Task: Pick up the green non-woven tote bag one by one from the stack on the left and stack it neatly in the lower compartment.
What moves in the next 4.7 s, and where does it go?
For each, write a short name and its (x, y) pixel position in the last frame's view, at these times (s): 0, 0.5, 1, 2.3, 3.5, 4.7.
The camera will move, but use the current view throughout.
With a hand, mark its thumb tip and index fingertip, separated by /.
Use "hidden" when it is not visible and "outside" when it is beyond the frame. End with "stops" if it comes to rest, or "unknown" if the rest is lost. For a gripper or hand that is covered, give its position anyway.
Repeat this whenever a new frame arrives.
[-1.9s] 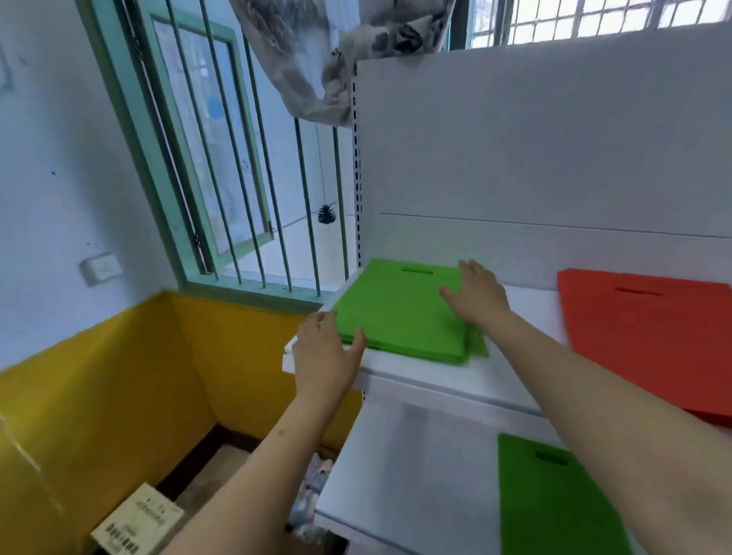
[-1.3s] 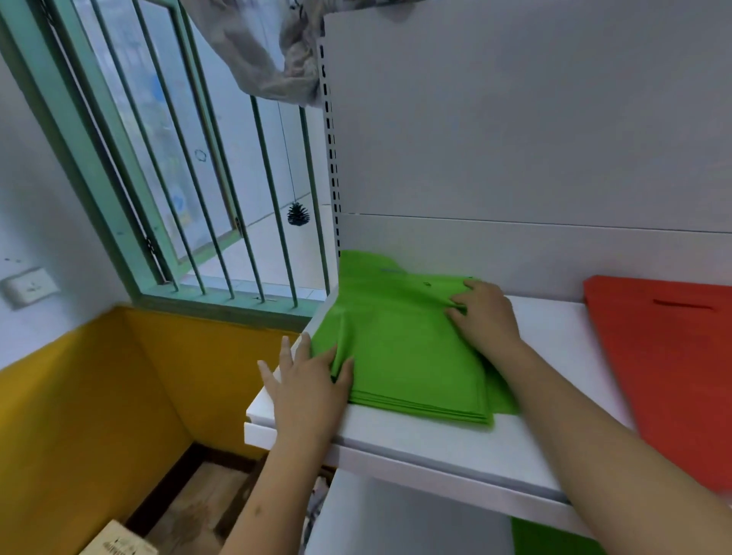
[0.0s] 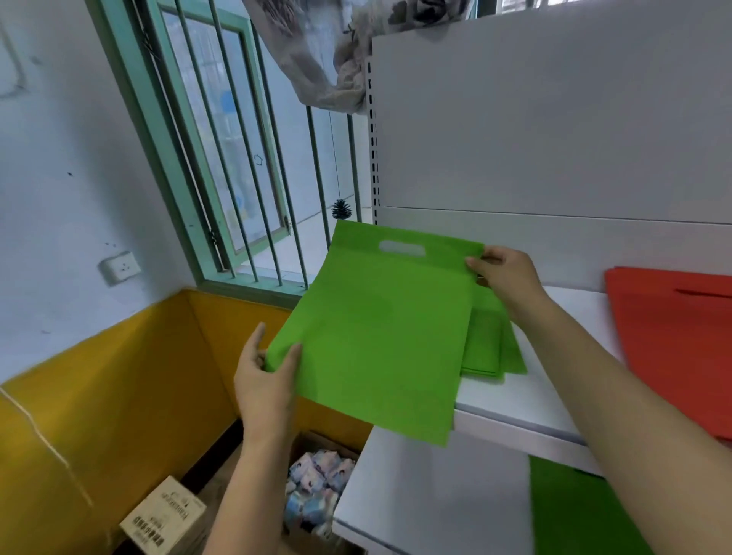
green non-woven tote bag: (383, 326) (399, 528) outside (603, 532) outside outside
green non-woven tote bag: (485, 338) (485, 338) (485, 338) (485, 338) (485, 338) (411, 285)
left hand: (301, 341)/(270, 318) (293, 550)/outside outside outside (375, 422)/(364, 389) (370, 290)/(372, 279)
right hand: (466, 263)/(466, 257) (499, 422)/(504, 423) (681, 550)/(677, 542) outside (476, 340)/(491, 303) (469, 259)/(465, 257)

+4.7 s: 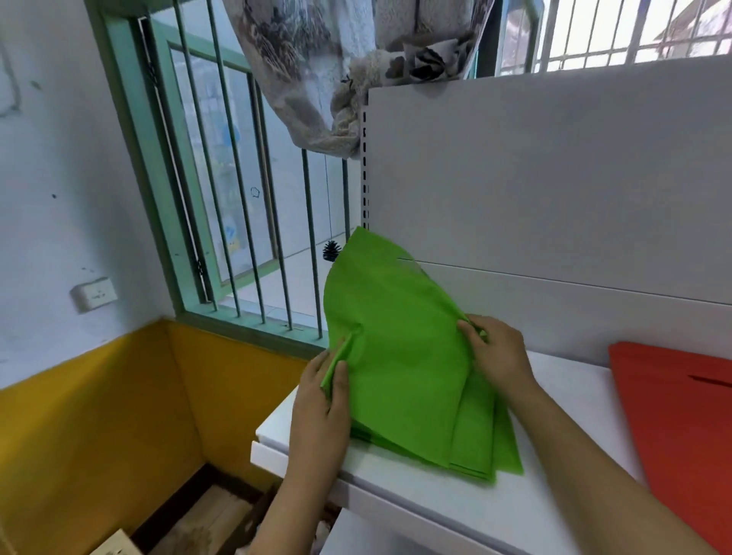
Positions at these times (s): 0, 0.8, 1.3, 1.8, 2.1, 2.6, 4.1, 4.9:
green non-woven tote bag: (395, 349) outside outside outside outside outside outside outside
left hand: (343, 361)/(348, 345) outside outside outside outside outside outside (367, 412)/(339, 380)
right hand: (460, 323)/(455, 320) (525, 498)/(553, 431) outside outside outside outside outside (466, 354)/(489, 325)

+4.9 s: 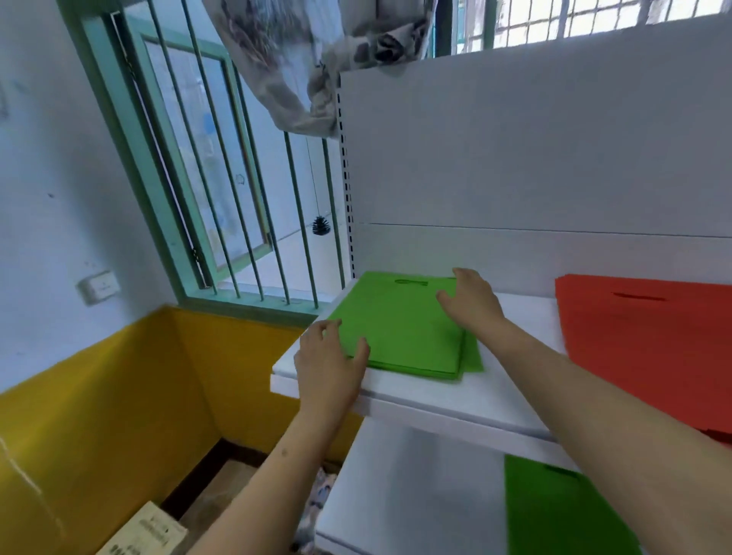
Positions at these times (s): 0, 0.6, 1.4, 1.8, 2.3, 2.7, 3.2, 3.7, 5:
green non-woven tote bag: (398, 323) (399, 326) (396, 314) (388, 332) (361, 352) (369, 488) outside outside (559, 524)
left hand: (361, 336)/(337, 318) (357, 330)/(347, 324) (336, 314)/(344, 306) (332, 354)/(292, 308) (295, 399)/(291, 397) outside outside outside outside/(500, 542)
right hand: (438, 291)/(456, 268) (436, 298)/(443, 294) (451, 267)/(451, 265) (443, 285)/(470, 266) (428, 275)/(425, 275) (439, 396)/(445, 399) (640, 554)/outside (663, 543)/(655, 541) (583, 534)/(592, 512)

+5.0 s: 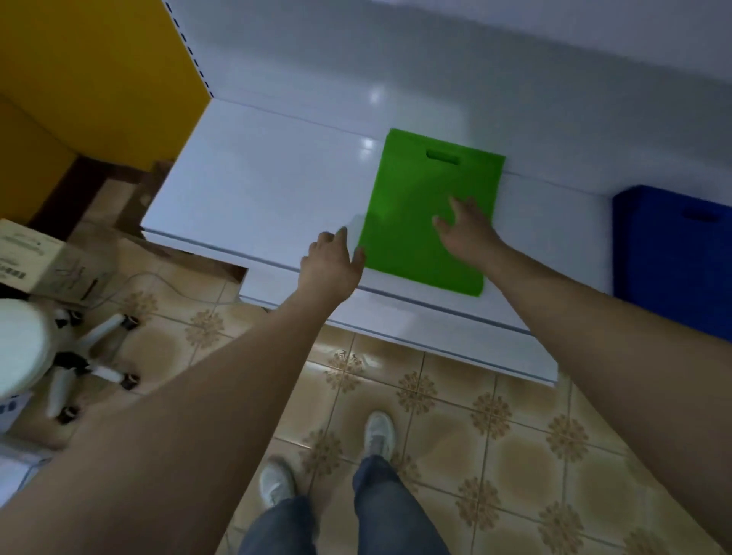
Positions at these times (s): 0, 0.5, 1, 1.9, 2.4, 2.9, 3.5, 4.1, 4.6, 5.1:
green non-woven tote bag: outside outside outside outside outside outside outside (382, 265) (437, 210) (432, 212)
left hand: (358, 245)/(342, 228) (19, 268)/(15, 222) unknown
right hand: (433, 215)/(454, 195) outside unknown

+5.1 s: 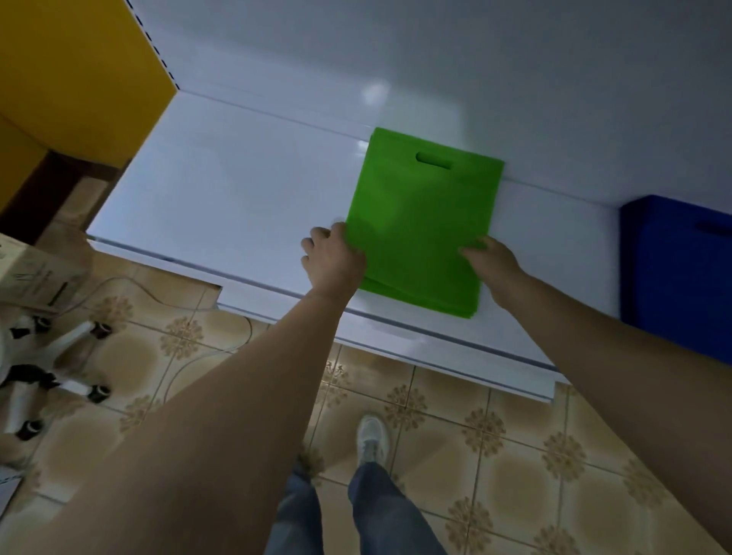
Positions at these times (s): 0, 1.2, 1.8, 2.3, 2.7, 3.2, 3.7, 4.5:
green non-woven tote bag: (421, 223) (405, 226) stops
left hand: (347, 251)/(340, 227) outside unknown

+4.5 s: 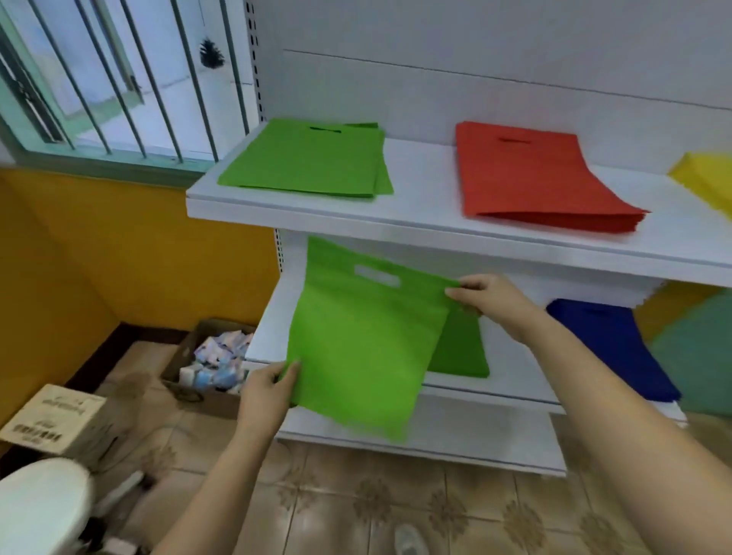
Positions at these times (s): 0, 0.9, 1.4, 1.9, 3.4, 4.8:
green non-woven tote bag: (366, 338) (449, 339) (447, 325) (449, 328) (441, 336) hidden
green non-woven tote bag: (309, 158) (309, 158) (309, 158) (309, 158) (309, 158) (320, 171)
left hand: (296, 365)/(300, 384) (402, 358)/(407, 355) (414, 345)/(407, 336) (425, 339)/(429, 322) (344, 367)/(317, 345) (282, 161)/(258, 144)
right hand: (447, 292)/(444, 292) (485, 319)/(484, 322) (465, 341)/(473, 332) (484, 352)/(488, 349) (307, 290)/(296, 263) (345, 142)/(362, 139)

